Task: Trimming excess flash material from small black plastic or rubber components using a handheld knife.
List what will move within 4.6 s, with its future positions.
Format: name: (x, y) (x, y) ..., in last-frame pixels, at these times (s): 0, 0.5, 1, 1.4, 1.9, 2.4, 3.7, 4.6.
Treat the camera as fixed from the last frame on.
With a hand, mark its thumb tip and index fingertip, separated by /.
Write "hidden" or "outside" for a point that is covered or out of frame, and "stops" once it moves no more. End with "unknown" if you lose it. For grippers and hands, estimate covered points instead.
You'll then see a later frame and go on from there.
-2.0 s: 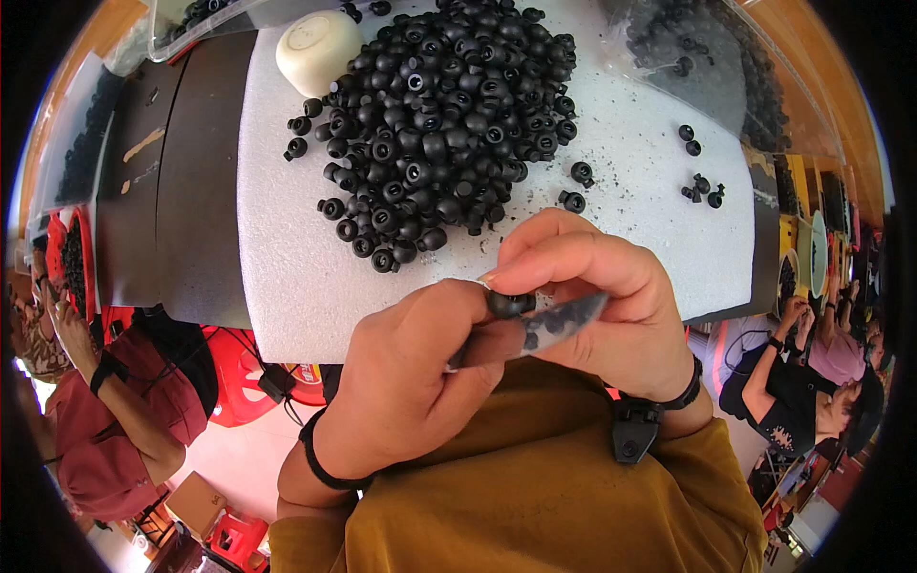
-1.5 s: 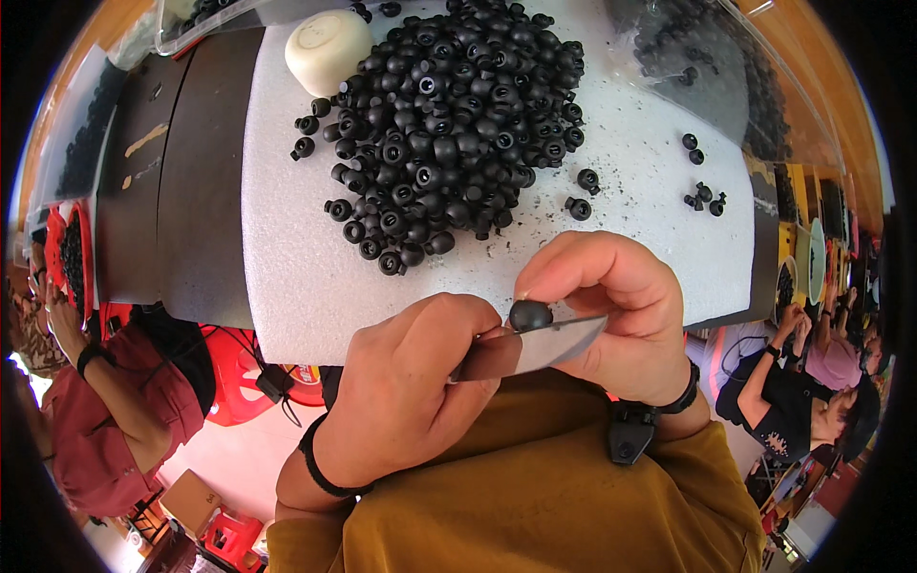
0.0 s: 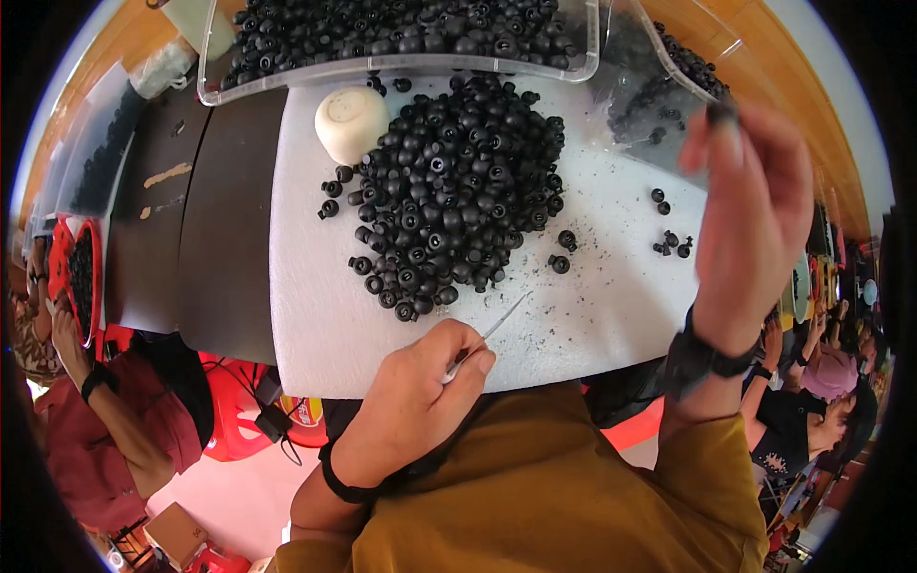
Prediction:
small steel knife: (484, 337) (484, 342) (483, 342) (485, 343) (502, 357) (529, 377) (499, 338) (473, 329)
round black plastic part: (567, 241) (567, 241) (565, 250) (557, 267) (518, 322) (502, 357) (541, 371) (525, 381)
left hand: (482, 358)/(470, 359) (483, 366)/(473, 358) (482, 365)/(473, 356) (483, 365)/(474, 356) (487, 381)/(482, 361) (501, 381)/(493, 357) (485, 368)/(481, 348) (497, 379)/(511, 391)
right hand: (713, 140)/(713, 104) (577, 242)/(586, 221) (567, 257)/(572, 242) (557, 275)/(557, 256) (530, 337)/(522, 305) (521, 387)/(510, 346) (538, 403)/(552, 359) (525, 405)/(532, 373)

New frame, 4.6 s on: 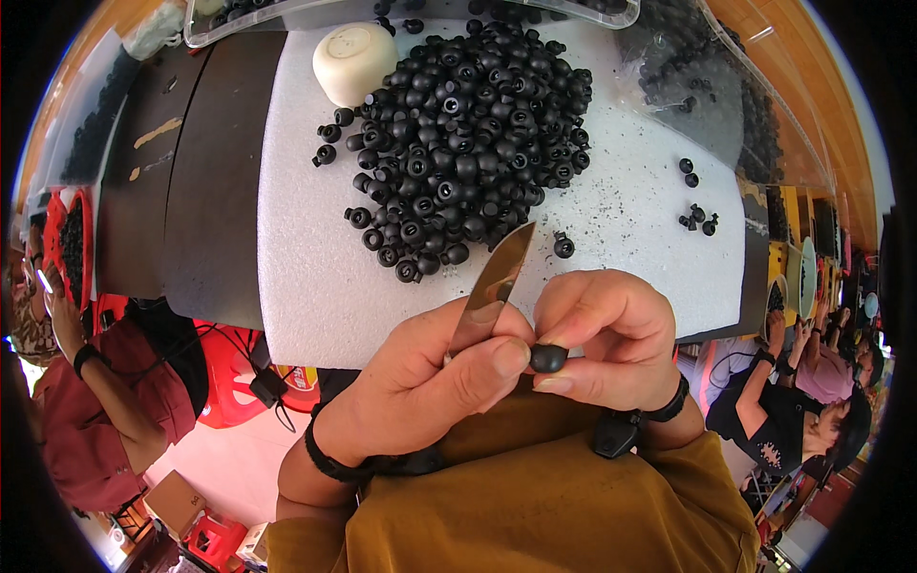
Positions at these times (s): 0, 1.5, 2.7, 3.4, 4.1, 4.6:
small steel knife: (489, 294) (450, 295) (485, 315) (554, 365) (472, 308) (404, 300)
round black plastic part: (563, 246) (567, 255) (586, 331) (571, 340) (801, 174) hidden
left hand: (515, 355)/(529, 369) (477, 335)/(482, 341) (517, 326)/(509, 324) (518, 358)/(515, 339) (463, 328)/(453, 329) (425, 331)/(422, 338)
right hand: (542, 384)/(554, 349) (563, 269)/(565, 243) (568, 361)/(588, 312) (565, 373)/(575, 329) (785, 187)/(809, 162) (649, 44)/outside

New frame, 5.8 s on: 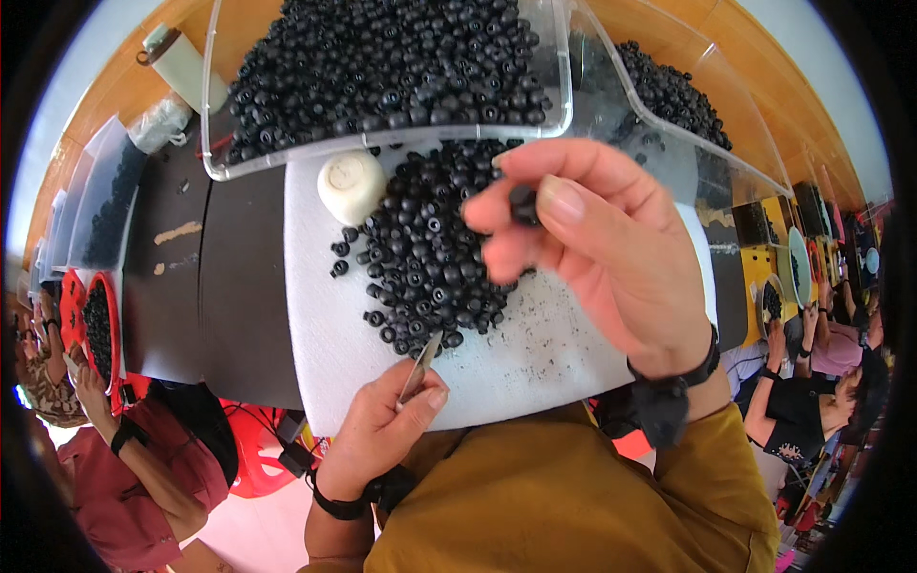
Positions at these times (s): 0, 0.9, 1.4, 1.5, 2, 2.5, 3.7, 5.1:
small steel knife: (420, 370) (412, 385) (413, 355) (411, 357) (466, 402) (503, 405) (465, 374) (415, 344)
round black plastic part: (526, 205) (482, 395) (480, 397) (481, 398) (488, 392) (495, 386) (519, 407) hidden
left hand: (440, 394)/(438, 395) (470, 410)/(455, 392) (461, 397)/(460, 379) (458, 398)/(468, 385) (459, 401)/(453, 389) (470, 405)/(466, 391) (486, 413)/(479, 411) (442, 372)/(445, 379)
right hand: (558, 181)/(505, 161) (485, 417)/(464, 380) (486, 407)/(470, 375) (488, 409)/(470, 377) (497, 411)/(475, 374) (501, 412)/(497, 375) (523, 427)/(524, 400) (484, 123)/(490, 110)

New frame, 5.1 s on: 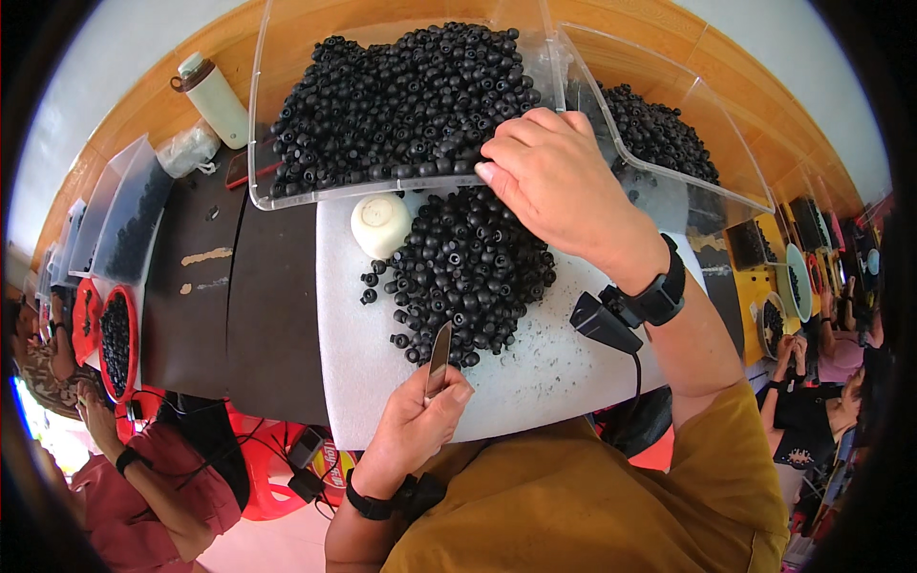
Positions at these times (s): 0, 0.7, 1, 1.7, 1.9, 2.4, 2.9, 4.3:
small steel knife: (437, 362) (437, 362) (436, 361) (435, 361) (433, 361) (419, 358) (411, 353) (539, 398)
handful of black plastic parts: hidden (474, 159) (482, 151) (497, 158) (519, 174) (550, 324) stops
round black plastic part: hidden hidden hidden hidden hidden hidden (572, 355) (545, 384)
left hand: (462, 387)/(464, 394) (464, 388)/(463, 396) (463, 387)/(462, 396) (461, 387)/(462, 397) (460, 386)/(464, 394) (452, 385)/(456, 392) (447, 379)/(448, 387) (523, 415)/(521, 400)
right hand: (497, 171)/(501, 159) (449, 175)/(480, 150) (452, 156)/(485, 151) (464, 152)/(497, 156) (482, 160)/(518, 169) (522, 324)/(547, 319) (581, 295)/(584, 284) (553, 409)/(549, 376)

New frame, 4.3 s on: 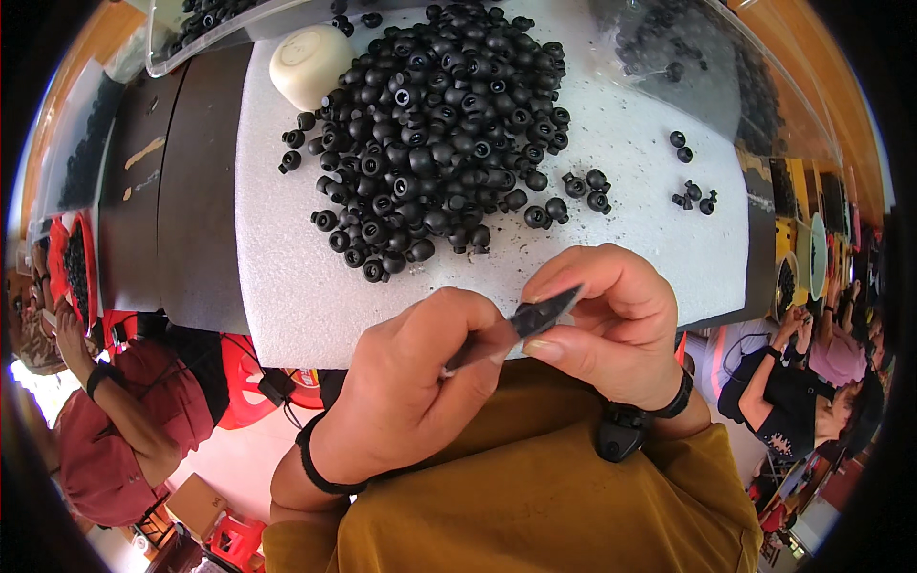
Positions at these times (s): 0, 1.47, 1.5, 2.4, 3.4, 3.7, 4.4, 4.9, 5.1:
small steel knife: (516, 328) (502, 299) (505, 297) (415, 266) (555, 349) (558, 339) (568, 353) (528, 308) (479, 284)
round black plastic part: (527, 312) (558, 347) (558, 349) hidden hidden hidden hidden hidden hidden
round black plastic part: (599, 202) (599, 202) (599, 202) (599, 202) (570, 320) (560, 320) (563, 326) (601, 366) (634, 335)
left hand: (490, 350)/(488, 329) (519, 358)/(511, 355) (522, 358)/(514, 355) (457, 316)/(463, 324) (513, 365)/(513, 342) (521, 353)/(509, 331) (519, 349)/(514, 331) (496, 329)/(492, 311) (475, 316)/(467, 306)
right hand: (535, 352)/(536, 299) (565, 376)/(571, 337) (563, 377)/(568, 338) (701, 153)/(716, 134) (574, 350)/(577, 301) (564, 364)/(572, 307) (566, 372)/(573, 319) (580, 423)/(607, 369) (613, 365)/(653, 307)

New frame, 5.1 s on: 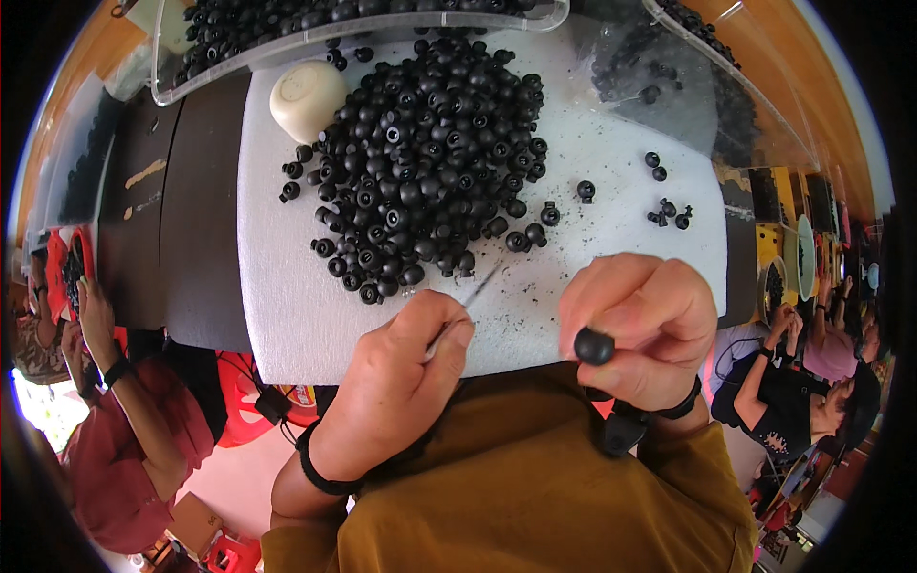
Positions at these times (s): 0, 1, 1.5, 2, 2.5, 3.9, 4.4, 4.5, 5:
small steel knife: (466, 305) (440, 309) (544, 356) (537, 351) (536, 360) (538, 373) (471, 329) (465, 333) (462, 366)
round black plastic part: (586, 191) (578, 194) (518, 335) (505, 341) (508, 342) (512, 353) (533, 369) (529, 367) (516, 370)
left hand: (462, 333)/(454, 325) (453, 332)/(448, 325) (503, 367)/(493, 341) (498, 357)/(485, 337) (500, 364)/(486, 334) (476, 367)/(474, 346) (455, 348)/(453, 339) (462, 353)/(460, 348) (495, 371)/(483, 372)
right hand: (585, 373)/(616, 321) (581, 211)/(587, 194) (541, 361)/(536, 314) (526, 375)/(528, 339) (518, 391)/(520, 336) (515, 385)/(520, 347) (526, 394)/(538, 358) (525, 392)/(535, 355) (514, 391)/(521, 362)

